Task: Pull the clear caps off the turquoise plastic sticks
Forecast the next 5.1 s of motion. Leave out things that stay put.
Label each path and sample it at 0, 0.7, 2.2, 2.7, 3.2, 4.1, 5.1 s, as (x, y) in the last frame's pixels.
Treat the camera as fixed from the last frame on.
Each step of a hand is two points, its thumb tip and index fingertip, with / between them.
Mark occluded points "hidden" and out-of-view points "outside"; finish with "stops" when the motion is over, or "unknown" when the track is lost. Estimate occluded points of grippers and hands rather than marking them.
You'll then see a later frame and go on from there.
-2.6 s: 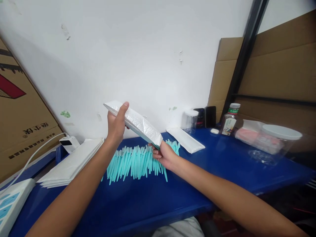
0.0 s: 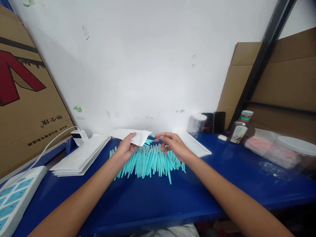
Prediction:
white padded envelope: (130, 136) (135, 137) (136, 129) (130, 131) (121, 131) (130, 132) (67, 111)
bundle of turquoise sticks: (149, 142) (154, 147) (153, 162) (149, 158) (144, 155) (160, 144) (160, 146)
left hand: (137, 134)/(136, 133) (143, 135)/(143, 133) (144, 128)/(148, 124) (134, 123)/(138, 127) (113, 126)/(119, 122) (126, 126)/(133, 124) (79, 123)/(73, 118)
right hand: (161, 137)/(156, 137) (156, 137)/(157, 140) (141, 159)/(144, 157) (138, 159)/(151, 169) (138, 162)/(156, 173) (152, 143)/(151, 151) (152, 146)/(159, 153)

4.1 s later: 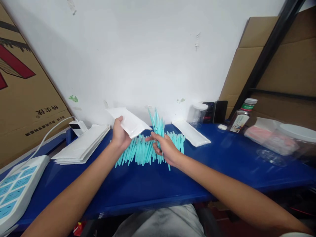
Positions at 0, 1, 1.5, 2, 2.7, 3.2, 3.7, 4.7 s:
white padded envelope: (128, 121) (62, 101) (88, 127) (84, 135) (84, 141) stops
bundle of turquoise sticks: (159, 134) (159, 136) (160, 134) (159, 134) (157, 131) (145, 143) (143, 146) (144, 151)
left hand: (125, 116)/(132, 115) (76, 113)/(69, 109) (84, 120)/(89, 121) (87, 123)/(83, 114) (154, 143)/(149, 124) (162, 155)/(154, 153) (159, 153)/(152, 152) (160, 159)/(154, 151)
right hand: (151, 133)/(151, 141) (151, 136)/(158, 142) (152, 133)/(160, 141) (152, 133)/(159, 141) (150, 133)/(154, 143) (141, 162)/(141, 163) (136, 167)/(135, 151) unknown

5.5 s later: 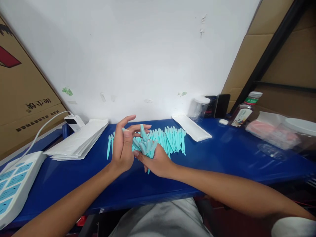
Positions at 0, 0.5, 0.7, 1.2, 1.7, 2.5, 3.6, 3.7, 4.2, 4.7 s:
bundle of turquoise sticks: (145, 146) (148, 148) (149, 146) (146, 147) (142, 146) (139, 144) (142, 149) (142, 149) (142, 150) (141, 152)
left hand: (129, 131)/(135, 118) (141, 143)/(147, 132) (150, 156)/(146, 125) (160, 152)/(158, 144) (156, 147)/(154, 147) (154, 141)/(148, 145) (158, 152)/(151, 145) (158, 153)/(151, 147) (159, 155)/(152, 143) (156, 152)/(146, 140)
right hand: (132, 157)/(140, 156) (134, 163)/(141, 156) (136, 159)/(143, 153) (135, 160)/(145, 155) (140, 163)/(135, 148) (138, 169)/(136, 164) (131, 176)/(134, 161) (131, 178)/(135, 162) (137, 174)/(137, 162) (139, 171)/(137, 165)

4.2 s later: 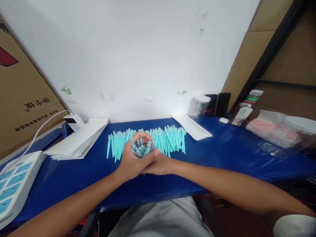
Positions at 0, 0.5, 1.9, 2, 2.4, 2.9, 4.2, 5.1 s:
white padded envelope: (192, 126) (192, 126) (192, 126) (192, 126) (192, 126) (192, 126) (193, 120) (190, 111)
bundle of turquoise sticks: (142, 149) (141, 152) (134, 143) (132, 144) (117, 142) (121, 144) (117, 148) (117, 148)
left hand: (159, 154)/(152, 143) (156, 151)/(146, 139) (146, 130)/(137, 131) (142, 127)/(134, 127) (131, 124)/(123, 123) (134, 128)/(132, 126) (127, 125)/(123, 127) (117, 152)/(119, 152)
right hand: (137, 173)/(137, 161) (139, 171)/(137, 164) (133, 160)/(139, 158) (132, 161)/(137, 158) (139, 150)/(140, 149) (141, 153)/(141, 156) (188, 118)/(194, 114) (188, 110)/(193, 109)

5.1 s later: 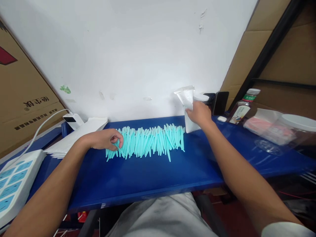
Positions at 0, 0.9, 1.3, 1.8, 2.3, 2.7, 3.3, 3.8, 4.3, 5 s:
white padded envelope: (189, 109) (188, 99) (188, 99) (193, 89) (150, 128) (134, 125) (135, 112) (139, 98) (134, 98) (140, 106)
bundle of turquoise sticks: hidden hidden hidden hidden hidden hidden hidden hidden (161, 132) (154, 138)
left hand: (117, 150)/(119, 150) (109, 147)/(115, 143) (113, 143)/(115, 143) (129, 128)/(129, 128) (125, 114)/(146, 119) (113, 112)/(123, 114) (118, 91)/(122, 96) (124, 66)/(130, 72) (119, 66)/(123, 77) unknown
right hand: (187, 109)/(192, 107) (188, 103)/(192, 103) (187, 103)/(191, 103) (181, 98)/(187, 94) (141, 141)/(144, 126) (149, 130)/(150, 125) (156, 126)/(148, 125) (157, 127)/(153, 128) (159, 123)/(157, 126) (150, 128)/(145, 135)

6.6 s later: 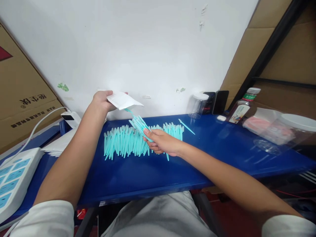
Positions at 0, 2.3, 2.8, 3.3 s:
white padded envelope: (122, 100) (106, 94) (67, 106) (75, 136)
bundle of turquoise sticks: (143, 128) (157, 132) (158, 130) (157, 129)
left hand: (114, 93)/(118, 94) (102, 79)/(101, 75) (60, 123)/(62, 113) (55, 109)/(58, 107)
right hand: (144, 128)/(146, 141) (154, 123)/(153, 128) stops

